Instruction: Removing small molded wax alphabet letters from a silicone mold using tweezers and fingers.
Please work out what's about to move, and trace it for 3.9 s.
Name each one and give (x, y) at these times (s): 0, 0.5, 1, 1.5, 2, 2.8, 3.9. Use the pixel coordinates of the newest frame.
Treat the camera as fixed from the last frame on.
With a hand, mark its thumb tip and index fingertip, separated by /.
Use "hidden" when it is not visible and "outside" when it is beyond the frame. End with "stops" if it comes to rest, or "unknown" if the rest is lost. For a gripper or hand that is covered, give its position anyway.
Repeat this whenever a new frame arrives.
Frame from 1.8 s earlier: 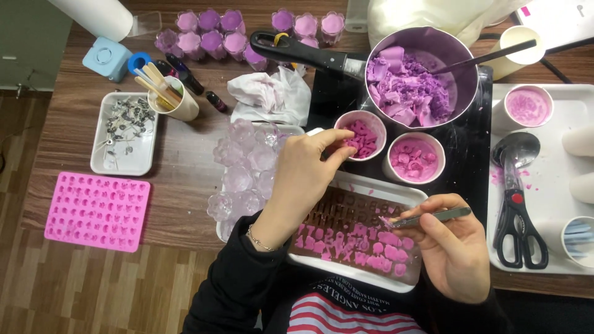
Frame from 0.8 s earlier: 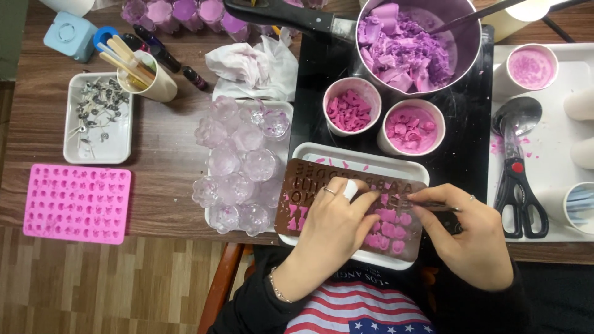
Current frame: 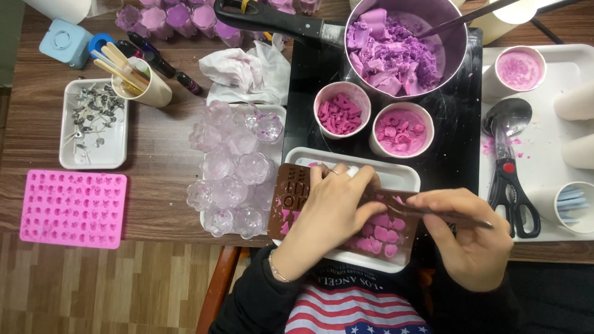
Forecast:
brown silicone alphabet mold: (343, 214) (345, 210) (336, 207) (335, 208) (334, 208) (336, 209) (322, 207)
metal tweezers: (445, 215) (438, 234) (430, 232) (395, 229) (390, 236) (385, 236) (401, 229)
left hand: (385, 208)/(373, 187) (372, 188)/(366, 180) (363, 186)/(355, 166) (358, 185)/(343, 161) (358, 185)/(335, 162) (357, 181)/(330, 157) (345, 207)/(346, 180)
right hand: (427, 214)/(433, 199) (426, 229)/(418, 215) (392, 220)/(396, 207) (364, 208)/(367, 190) (361, 211)/(364, 195) (364, 211)/(363, 201) (368, 216)/(370, 205)

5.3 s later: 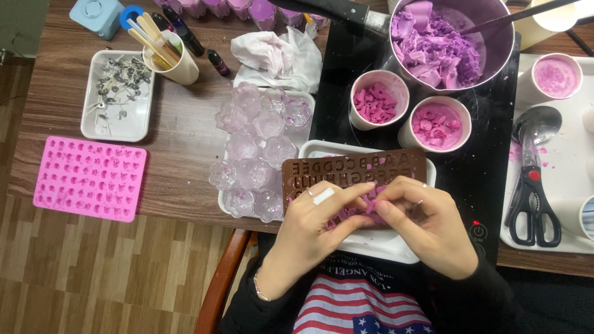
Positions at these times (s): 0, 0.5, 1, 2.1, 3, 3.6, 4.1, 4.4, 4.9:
metal tweezers: (413, 210) (420, 201) (434, 197) (426, 198) (434, 220) (428, 205) (434, 214) (435, 223) (439, 210)
small pink wax letter: (373, 206) (370, 213) (371, 214) (374, 218) (373, 225) (376, 219) stops
left hand: (368, 222)/(370, 185) (369, 227)/(368, 202) (365, 227)/(365, 203) (371, 231)/(372, 206) (373, 240)/(376, 216) (377, 234)/(377, 208) (376, 234)/(376, 208) (377, 231)/(375, 206) (376, 229)/(374, 204)
right hand: (381, 208)/(377, 208) (396, 204)/(379, 205) (463, 184)/(416, 184) (412, 197)/(405, 191) (407, 222)/(406, 212) (417, 202)/(412, 192) (412, 212)/(414, 202) (406, 218)/(408, 212) (418, 208)/(419, 198)

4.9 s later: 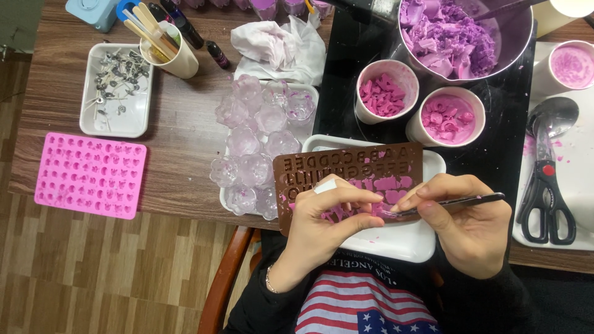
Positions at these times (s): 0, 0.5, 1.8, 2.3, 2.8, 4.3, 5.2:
brown silicone alphabet mold: (348, 186) (348, 186) (348, 186) (348, 186) (348, 186) (359, 182) (369, 171)
metal tweezers: (445, 204) (446, 207) (437, 196) (434, 183) (431, 181) (416, 187) (427, 179)
white tray with wax crumbs: (368, 199) (368, 199) (368, 199) (368, 199) (368, 199) (368, 199) (382, 182)
small pink wax letter: (379, 210) (380, 210) (372, 179) (372, 110) hidden hidden hidden
left hand: (380, 224)/(378, 199) (381, 226)/(379, 200) (366, 187)/(369, 168) (371, 115)/(362, 114) (363, 117)/(357, 104) (314, 196)/(292, 161) (355, 205)/(301, 149)
right hand: (423, 202)/(425, 192) (422, 205)/(423, 195) (408, 196)/(404, 185) (408, 185)/(406, 172) (406, 184)/(405, 170) (392, 189)/(395, 176) (403, 181)/(405, 171)

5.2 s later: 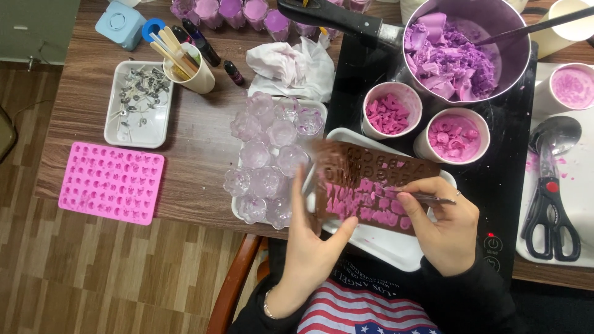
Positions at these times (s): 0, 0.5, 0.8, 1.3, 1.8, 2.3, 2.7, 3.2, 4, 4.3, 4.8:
brown silicone alphabet mold: (371, 187) (383, 186) (373, 178) (353, 173) (341, 159) (351, 156) (357, 143) (379, 151) (384, 183) (379, 191) (375, 194)
metal tweezers: (425, 198) (426, 196) (428, 199) (442, 206) (421, 216) (434, 214) (464, 208) (448, 223) (411, 217) (401, 223) (398, 224)
left hand: (354, 221)/(304, 165) (360, 205)/(348, 166) (352, 194)/(340, 161) (338, 184)/(309, 140) (341, 186)/(319, 149) (348, 191)/(326, 149) (348, 183)/(327, 141) (361, 179)/(353, 140) (356, 169)/(362, 155) (359, 177)/(370, 172) (361, 182)/(358, 174)
right hand: (402, 199)/(404, 190) (403, 198)/(405, 190) (406, 198)/(406, 190) (423, 201)/(424, 194) (410, 217)/(407, 206) (414, 209)/(416, 199) (446, 195)/(439, 197) (404, 192)/(413, 171) (381, 187)/(390, 158) (377, 196)/(383, 170) (375, 195)/(380, 170)

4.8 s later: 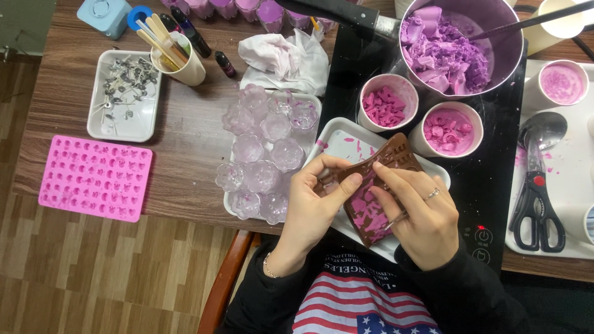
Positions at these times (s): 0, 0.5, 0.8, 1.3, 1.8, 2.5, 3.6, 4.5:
metal tweezers: (396, 220) (398, 217) (398, 219) (415, 222) (423, 227) (423, 232) (423, 217) (444, 200)
small pink wax letter: (370, 178) (375, 178) (376, 178) (387, 177) (388, 181) (377, 183) (372, 203) (368, 200)
left hand: (358, 177)/(356, 169) (360, 178)/(357, 166) (358, 179)/(346, 161) (342, 173)/(337, 167) (383, 203)/(384, 176) (374, 203)/(379, 176) (381, 210)/(372, 186) (378, 207)/(368, 186)
right hand: (372, 191)/(378, 165) (376, 185)/(378, 166) (375, 187)/(378, 171) (386, 189)/(396, 180) (389, 188)/(404, 183) (384, 200)/(395, 188) (405, 212)/(393, 194) (421, 202)/(420, 186)

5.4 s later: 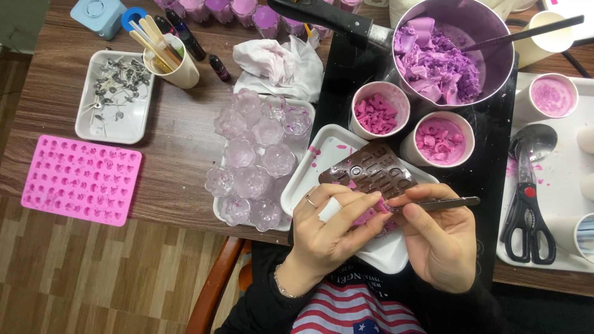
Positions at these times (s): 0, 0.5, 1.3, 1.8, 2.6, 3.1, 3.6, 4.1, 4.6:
left hand: (389, 216)/(376, 195) (389, 215)/(377, 195) (386, 210)/(374, 189) (389, 216)/(377, 195) (374, 224)/(374, 203) (380, 225)/(373, 197) (380, 228)/(376, 202) (382, 223)/(378, 202) (377, 225)/(380, 203)

